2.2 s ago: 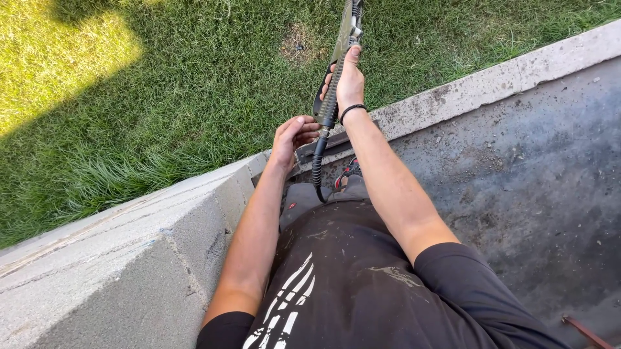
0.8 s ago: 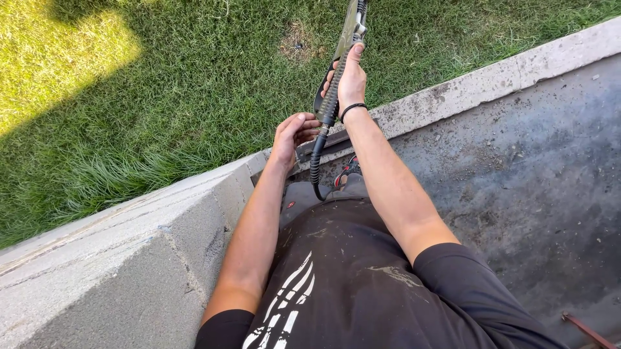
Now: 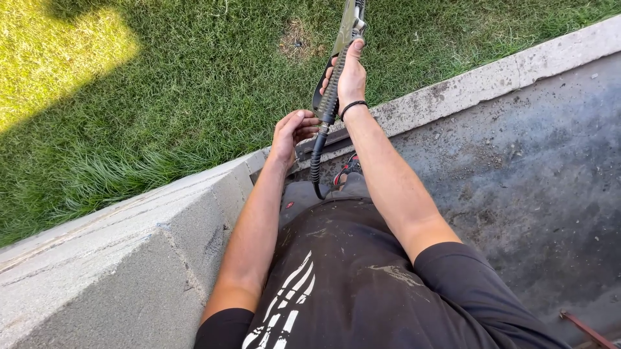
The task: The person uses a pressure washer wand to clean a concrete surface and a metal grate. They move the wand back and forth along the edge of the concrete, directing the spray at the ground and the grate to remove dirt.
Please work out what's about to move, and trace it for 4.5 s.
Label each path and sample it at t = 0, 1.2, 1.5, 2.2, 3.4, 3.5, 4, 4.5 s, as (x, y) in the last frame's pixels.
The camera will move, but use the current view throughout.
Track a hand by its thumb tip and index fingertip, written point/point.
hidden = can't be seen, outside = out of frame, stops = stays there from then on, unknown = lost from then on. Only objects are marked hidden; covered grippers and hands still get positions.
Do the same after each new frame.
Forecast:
left hand: (303, 113)/(313, 114) (306, 113)/(313, 116) (307, 113)/(314, 116) (309, 114)/(317, 117) (308, 112)/(315, 113) (309, 112)/(316, 113) (313, 115)/(319, 116) (318, 116)/(321, 115)
right hand: (360, 42)/(330, 63) (364, 44)/(333, 64) (365, 44)/(334, 64) (369, 46)/(337, 66) (368, 42)/(335, 62) (370, 43)/(336, 63) (373, 45)/(340, 66) (375, 43)/(341, 64)

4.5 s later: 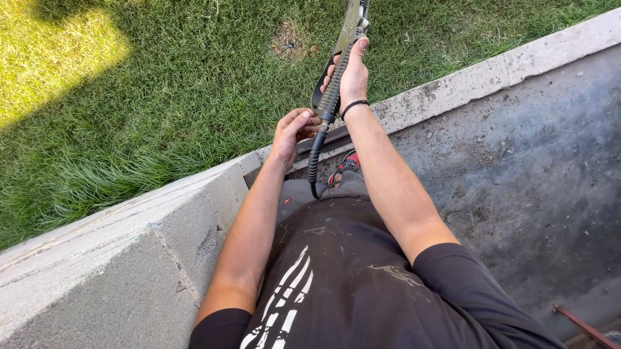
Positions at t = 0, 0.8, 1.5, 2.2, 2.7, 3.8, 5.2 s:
black pressure washer wand: (344, 50) (363, 44) (412, 48) (410, 42) (408, 40) (405, 37) (447, 135)
left hand: (311, 114)/(315, 113) (322, 117)/(330, 110) (281, 155)/(279, 155) (275, 151)/(274, 150) (273, 151)/(272, 151) (275, 151)/(273, 150) (370, 150)/(371, 150)
right hand: (367, 41)/(333, 62) (386, 36)/(351, 59) (440, 59)/(399, 75) (439, 56)/(396, 71) (436, 54)/(393, 71) (434, 47)/(390, 65) (468, 202)/(455, 225)

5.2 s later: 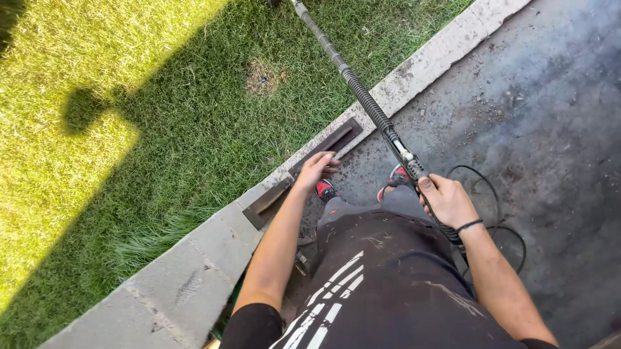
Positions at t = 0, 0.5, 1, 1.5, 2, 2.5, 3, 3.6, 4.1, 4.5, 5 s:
black pressure washer wand: (380, 118) (458, 96) (562, 22) outside outside outside outside outside outside outside outside
left hand: (330, 154)/(335, 152) (471, 96)/(461, 103) (580, 15)/(557, 26) outside outside outside outside outside outside outside outside
right hand: (422, 175)/(422, 201) (545, 178)/(541, 198) outside outside outside outside outside outside outside outside outside

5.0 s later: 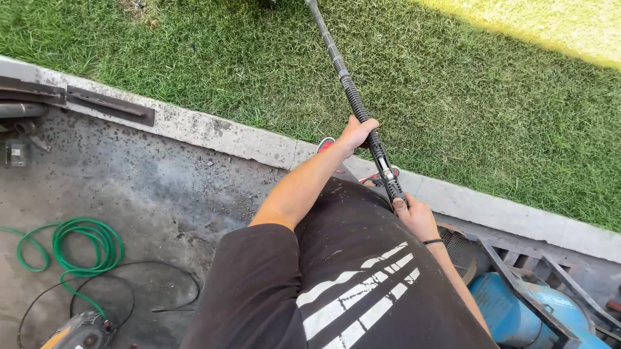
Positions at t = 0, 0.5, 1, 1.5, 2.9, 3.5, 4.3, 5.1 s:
black pressure washer wand: (357, 107) (351, 106) (339, 111) (340, 111) (355, 113) (354, 116) (358, 116) (348, 117)
left hand: (378, 123)/(367, 124) (372, 126)/(363, 127) (359, 128)/(349, 129) (363, 130)/(353, 130) (374, 132)/(363, 132) (374, 133)/(364, 132) (376, 133)/(366, 131) (367, 141)/(356, 138)
right hand: (394, 199)/(401, 208) (387, 198)/(394, 209) (375, 198)/(384, 208) (378, 198)/(383, 205) (384, 205)/(388, 213) (382, 206)/(389, 216) (386, 209)/(392, 217) (381, 210)/(388, 216)

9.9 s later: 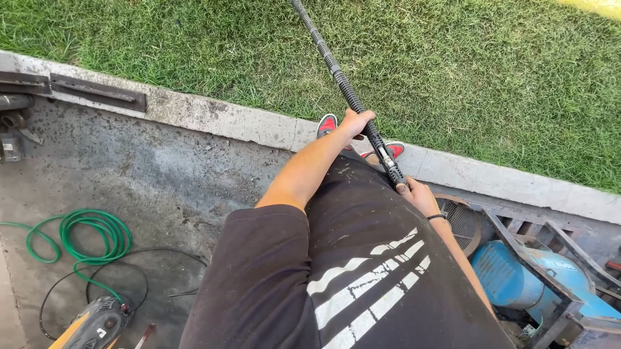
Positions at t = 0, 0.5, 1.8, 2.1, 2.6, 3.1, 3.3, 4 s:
black pressure washer wand: (350, 96) (347, 99) (365, 106) (356, 105) (349, 104) (348, 104) (356, 111) (303, 81)
left hand: (374, 116)/(359, 115) (373, 119)/(358, 121) (382, 119)/(369, 120) (377, 123)/(364, 123) (371, 119)/(358, 119) (367, 106)/(355, 108) (376, 117)/(363, 119) (331, 103)/(325, 106)
right hand: (396, 182)/(404, 190) (396, 182)/(403, 191) (398, 189)/(404, 199) (397, 189)/(398, 194) (391, 194)/(397, 191) (386, 184)/(396, 186) (403, 190)/(409, 191) (353, 179)/(361, 178)

